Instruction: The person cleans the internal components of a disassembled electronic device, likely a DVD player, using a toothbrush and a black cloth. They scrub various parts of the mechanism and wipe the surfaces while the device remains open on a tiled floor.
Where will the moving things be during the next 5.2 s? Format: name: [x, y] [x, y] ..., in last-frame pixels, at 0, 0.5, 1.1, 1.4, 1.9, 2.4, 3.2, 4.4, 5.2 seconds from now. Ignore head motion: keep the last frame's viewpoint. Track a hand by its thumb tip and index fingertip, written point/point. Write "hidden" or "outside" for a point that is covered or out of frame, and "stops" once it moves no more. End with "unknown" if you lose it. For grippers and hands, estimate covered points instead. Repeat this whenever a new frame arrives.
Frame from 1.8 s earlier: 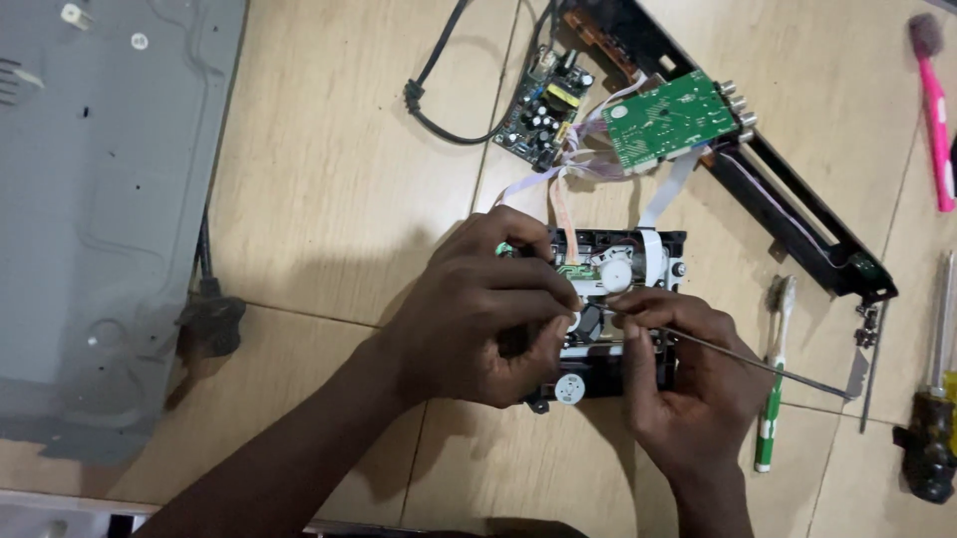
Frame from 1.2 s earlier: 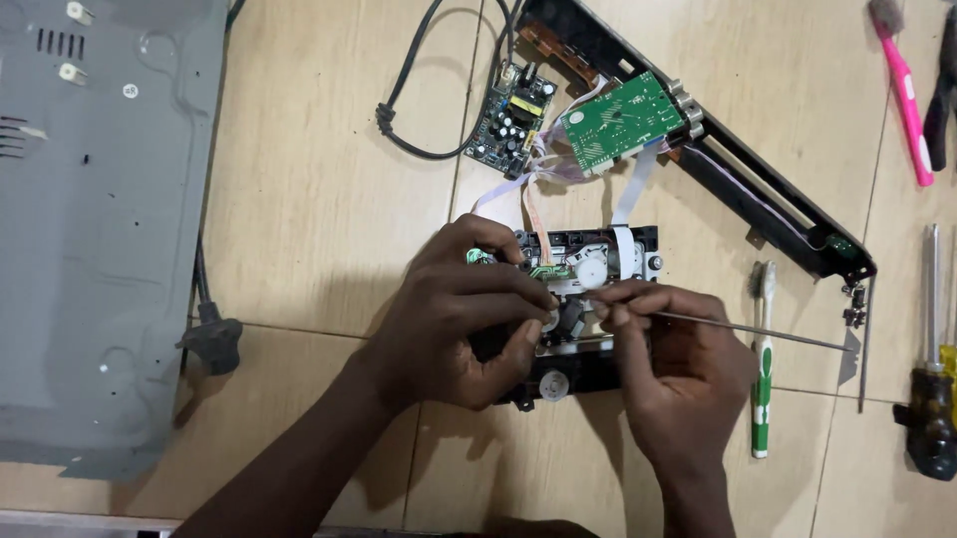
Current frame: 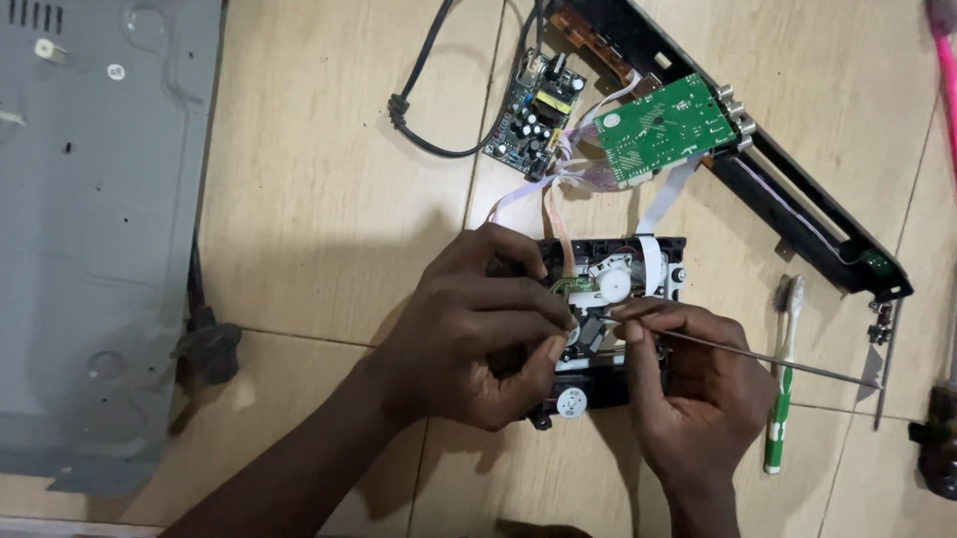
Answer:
thin metal rod: [739, 353] [739, 352] [745, 351] [739, 364] [727, 355] [737, 367] [731, 372] [737, 372] [739, 369]
black DVD drive mechanism: [577, 324] [590, 324] [604, 338] [605, 352] [609, 365] [607, 366] [606, 358] [591, 346] [593, 349]
left hand: [564, 339]/[556, 347] [586, 338]/[570, 347] [599, 411]/[609, 381] [583, 395]/[594, 316] [550, 397]/[558, 321] [583, 422]/[567, 353] [603, 416]/[529, 343] [607, 400]/[617, 365] [603, 401]/[613, 367]
right hand: [632, 323]/[647, 317] [633, 320]/[639, 318] [694, 338]/[661, 327] [684, 347]/[665, 335] [669, 349]/[666, 341] [677, 361]/[674, 350] [669, 359]/[662, 346] stops

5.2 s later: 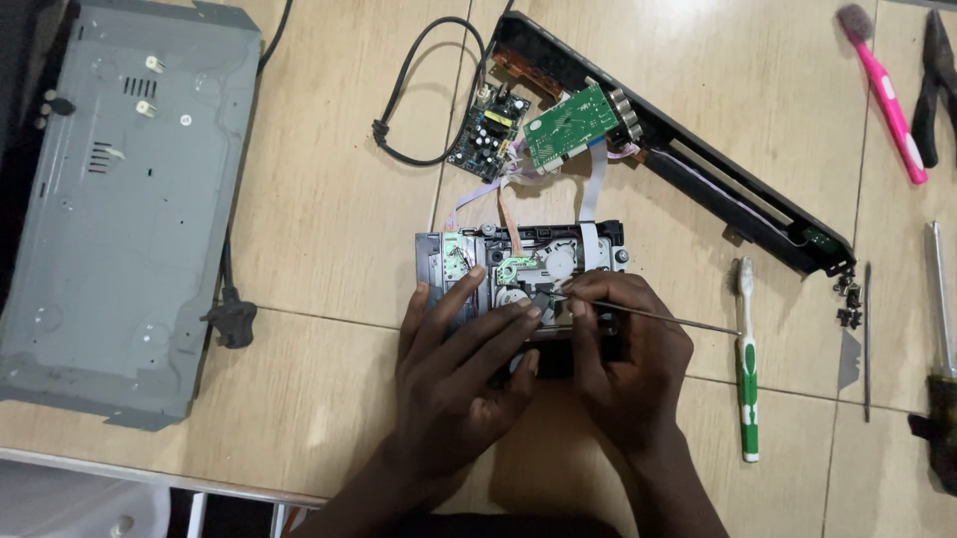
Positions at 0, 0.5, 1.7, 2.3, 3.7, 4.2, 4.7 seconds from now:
left hand: [532, 347]/[539, 316] [530, 345]/[538, 312] [527, 341]/[537, 314] [524, 350]/[523, 318] [515, 410]/[470, 257] [466, 393]/[489, 230] [484, 403]/[475, 203]
right hand: [583, 301]/[579, 295] [580, 301]/[574, 292] [583, 303]/[578, 294] [588, 302]/[583, 295] [654, 363]/[664, 348] [642, 383]/[641, 372] [577, 348]/[552, 293]

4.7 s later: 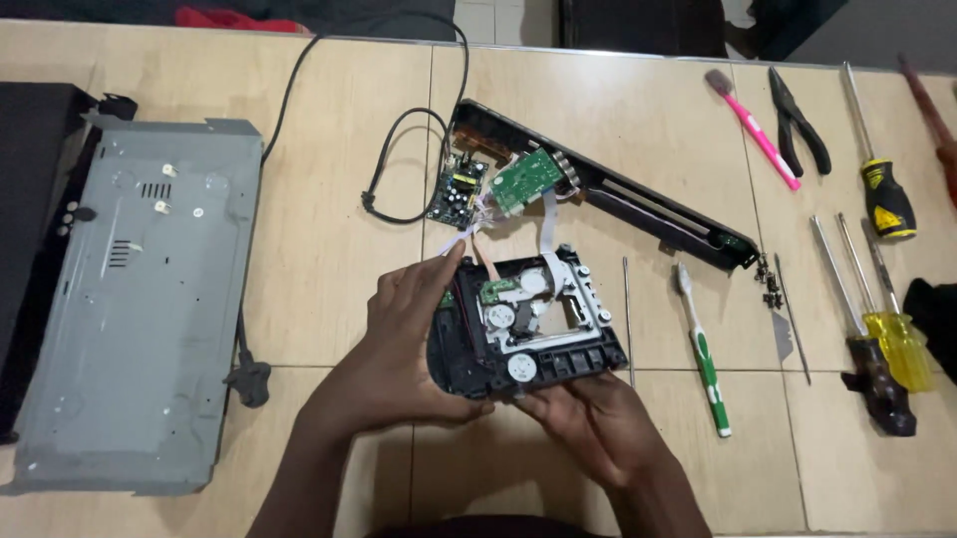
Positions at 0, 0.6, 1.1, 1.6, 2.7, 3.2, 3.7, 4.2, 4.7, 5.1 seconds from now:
black DVD drive mechanism: [523, 321] [506, 326] [499, 328] [497, 336] [493, 336] [490, 336] [487, 336] [486, 335] [466, 330] [457, 330]
left hand: [492, 410]/[461, 243] [454, 413]/[452, 243] [443, 411]/[455, 244] [446, 420]/[457, 253] [534, 426]/[470, 271] [524, 409]/[480, 280] [521, 408]/[487, 282] [516, 407]/[487, 284] [508, 408]/[466, 282] [497, 396]/[453, 282]
right hand: [562, 354]/[534, 315] [527, 329]/[489, 316] [533, 337]/[487, 314] [537, 393]/[525, 452] [523, 307]/[518, 283] [525, 310]/[518, 284] [532, 307]/[510, 286] [555, 307]/[511, 286] [519, 302]/[501, 288] [513, 311]/[507, 285]

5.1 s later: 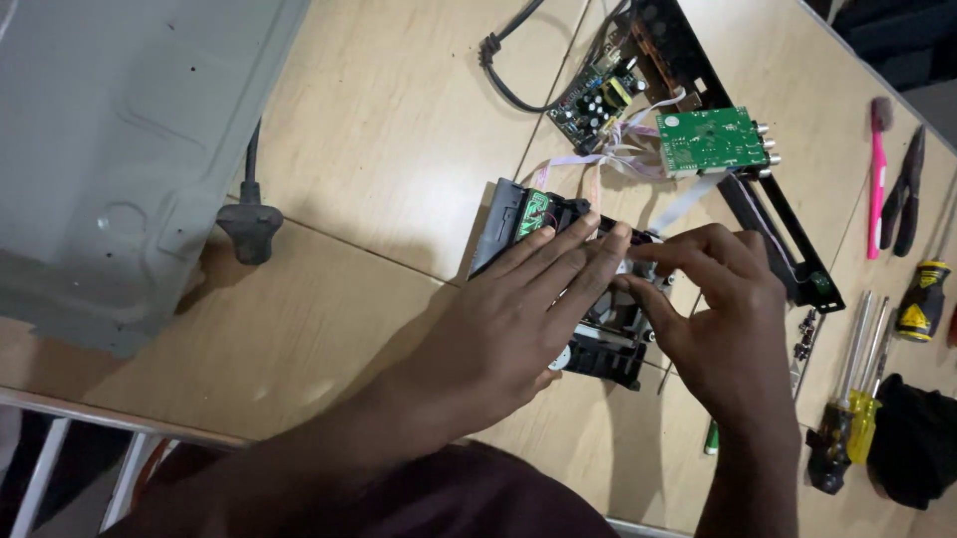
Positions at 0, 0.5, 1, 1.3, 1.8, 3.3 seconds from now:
black DVD drive mechanism: [565, 284] [565, 284] [571, 285] [583, 290] [594, 302] [599, 302]
left hand: [560, 366]/[622, 238] [555, 339]/[623, 236] [565, 370]/[631, 230] [556, 379]/[641, 240] [568, 382]/[648, 251] [763, 454]/[795, 434]
right hand: [625, 285]/[633, 254] [643, 283]/[632, 246] [632, 271]/[626, 246] [620, 283]/[636, 258] [637, 287]/[633, 256] [812, 412]/[823, 411]

